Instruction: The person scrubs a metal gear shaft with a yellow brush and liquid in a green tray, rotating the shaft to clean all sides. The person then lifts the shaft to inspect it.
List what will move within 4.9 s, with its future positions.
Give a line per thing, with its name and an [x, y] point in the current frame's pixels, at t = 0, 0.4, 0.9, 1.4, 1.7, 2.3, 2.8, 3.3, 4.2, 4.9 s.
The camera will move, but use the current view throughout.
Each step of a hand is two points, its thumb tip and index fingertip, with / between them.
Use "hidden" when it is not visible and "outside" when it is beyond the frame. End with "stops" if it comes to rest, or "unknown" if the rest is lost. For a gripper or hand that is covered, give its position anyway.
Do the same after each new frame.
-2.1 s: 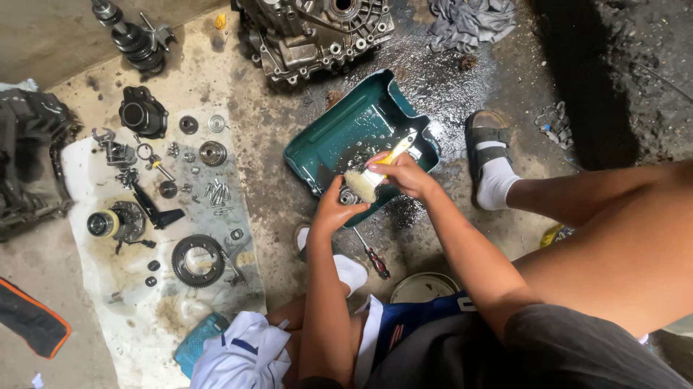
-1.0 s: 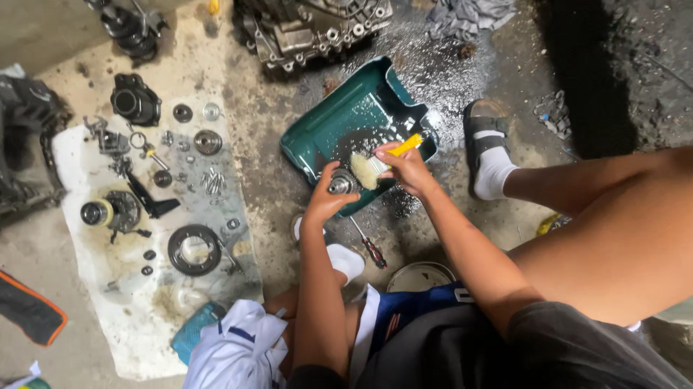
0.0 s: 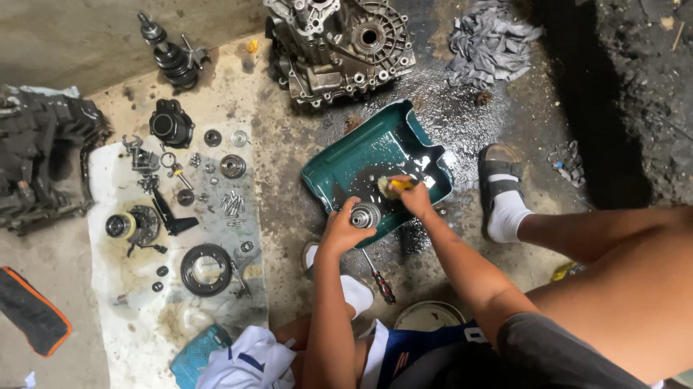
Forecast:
metal gear shaft: [364, 216] [356, 212] [355, 215] [366, 209] [365, 207] [369, 205] [369, 195] [368, 198] [366, 205] [356, 208]
yellow-handled brush: [396, 186] [395, 191] [393, 197] [401, 190] [408, 187] [393, 176] [410, 184] [402, 178] [385, 191] [390, 183]
left hand: [375, 231]/[359, 197] [363, 230]/[355, 194] [374, 231]/[359, 202] [382, 224]/[362, 195] [381, 225]/[368, 194] [381, 217]/[370, 186] [395, 211]/[385, 178] [401, 211]/[391, 177] [373, 222]/[372, 187] [375, 219]/[358, 190]
right hand: [388, 184]/[389, 176] [384, 186]/[382, 181] [382, 194]/[381, 188] [393, 188]/[391, 184] [396, 184]/[396, 183] [390, 182]/[389, 170] [401, 180]/[402, 175] [390, 175]/[393, 177] [385, 198]/[378, 189] [381, 181]/[378, 174]

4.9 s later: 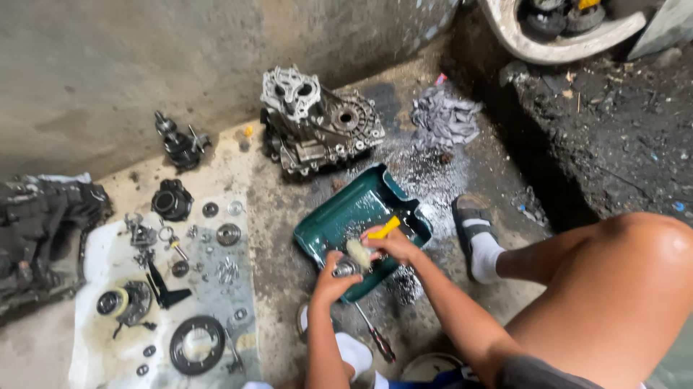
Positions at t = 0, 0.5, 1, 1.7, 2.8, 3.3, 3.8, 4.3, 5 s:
metal gear shaft: [343, 268] [347, 269] [347, 269] [350, 264] [346, 246] [334, 247] [331, 254] [334, 247] [338, 246]
yellow-handled brush: [371, 241] [372, 245] [379, 243] [383, 247] [396, 238] [372, 251] [359, 231] [363, 219] [370, 219]
left hand: [361, 277]/[344, 251] [366, 280]/[351, 253] [363, 283]/[348, 256] [368, 274]/[349, 253] [356, 243]/[351, 235] [348, 246]/[328, 239] [351, 259]/[327, 243] [353, 255]/[328, 240] [358, 252]/[331, 231]
right hand: [362, 240]/[360, 234] [370, 245]/[369, 237] [369, 246]/[371, 242] [377, 242]/[377, 245] [389, 233]/[392, 232] [376, 255]/[368, 246] [354, 231]/[355, 229] [352, 217]/[358, 219] [357, 221]/[366, 226]

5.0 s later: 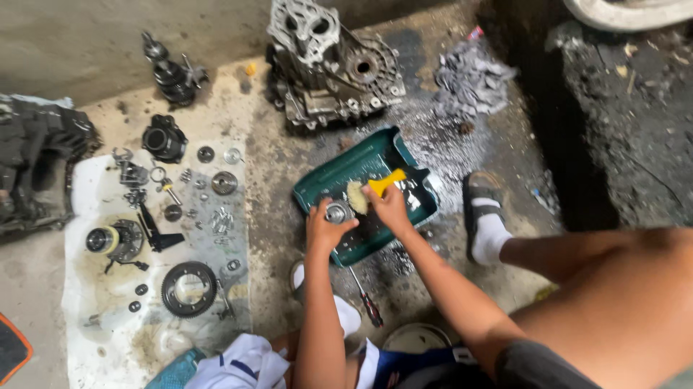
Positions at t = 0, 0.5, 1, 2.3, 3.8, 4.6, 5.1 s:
yellow-handled brush: [374, 189] [368, 197] [375, 211] [367, 208] [380, 208] [375, 202] [370, 197]
left hand: [357, 222]/[331, 197] [353, 220]/[325, 200] [348, 220]/[329, 200] [348, 201]/[333, 200] [349, 207]/[328, 203] [328, 196]/[328, 198] [342, 198]/[340, 201]
right hand: [360, 190]/[369, 196] [360, 194]/[370, 200] [367, 209]/[374, 210] [359, 208]/[366, 209] [374, 213]/[380, 212] [363, 201]/[362, 197] [362, 201]/[369, 207]

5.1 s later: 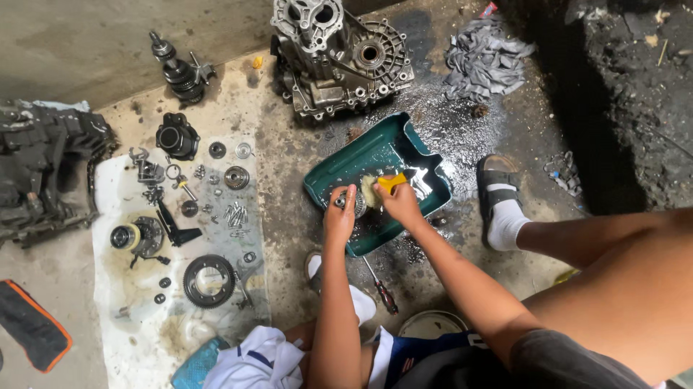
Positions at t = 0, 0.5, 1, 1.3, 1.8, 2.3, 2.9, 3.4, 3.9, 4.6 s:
metal gear shaft: [349, 201] [349, 201] [350, 207] [339, 211] [343, 205] [350, 207] [358, 206] [352, 203] [355, 209] [362, 212]
yellow-handled brush: [382, 186] [379, 200] [387, 214] [385, 212] [378, 201] [388, 202] [392, 204] [386, 202] [387, 197] [386, 221]
left hand: [353, 188]/[351, 191] [353, 188]/[350, 189] [355, 206]/[350, 193] [334, 195]/[335, 196] [343, 189]/[351, 193] [350, 188]/[355, 192] [363, 189]/[364, 194] [355, 188]/[356, 191] [356, 196]/[353, 194] [365, 198]/[359, 195]
right hand: [374, 190]/[381, 195] [373, 203]/[378, 203] [392, 220]/[377, 203] [372, 212]/[380, 210] [366, 203]/[367, 203] [375, 201]/[379, 210] [380, 202]/[384, 211] [373, 206]/[382, 216] [383, 199]/[388, 200] [383, 223]/[381, 217]

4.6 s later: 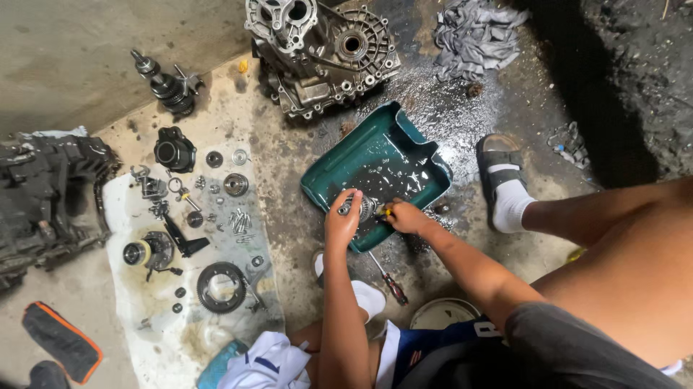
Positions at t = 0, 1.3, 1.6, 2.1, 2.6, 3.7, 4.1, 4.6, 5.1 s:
metal gear shaft: [358, 207] [348, 203] [356, 206] [356, 205] [353, 203] [342, 208] [346, 206] [354, 206] [352, 208]
yellow-handled brush: [387, 213] [374, 201] [394, 189] [397, 195] [387, 200] [385, 199] [391, 194] [395, 188] [405, 188]
right hand: [383, 215]/[381, 209] [370, 201]/[372, 192] [388, 189]/[390, 180] [388, 194]/[386, 191] [379, 200]/[379, 193] [380, 200]/[379, 194] [385, 191]/[382, 186] [392, 194]/[387, 182] [402, 179]/[398, 177]

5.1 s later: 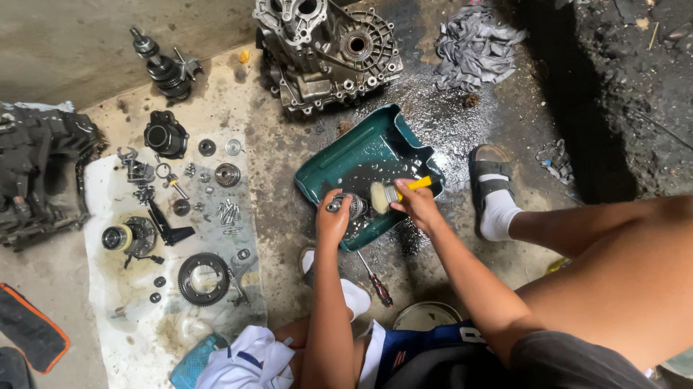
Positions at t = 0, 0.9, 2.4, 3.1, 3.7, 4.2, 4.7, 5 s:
yellow-handled brush: [398, 190] [385, 186] [387, 193] [382, 204] [395, 180] [397, 188] [382, 206] [399, 188]
left hand: [349, 196]/[340, 190] [345, 194]/[336, 192] [342, 192]/[338, 194] [358, 194]/[345, 194] [347, 186]/[334, 188] [365, 196]/[347, 188] [354, 196]/[343, 193] [346, 195]/[339, 191]
right hand: [396, 181]/[393, 179] [376, 187]/[378, 181] [378, 192]/[378, 184] [381, 207]/[367, 202] [377, 181]/[381, 180] [381, 188]/[387, 188] [381, 211]/[379, 207] [387, 188]/[385, 182]

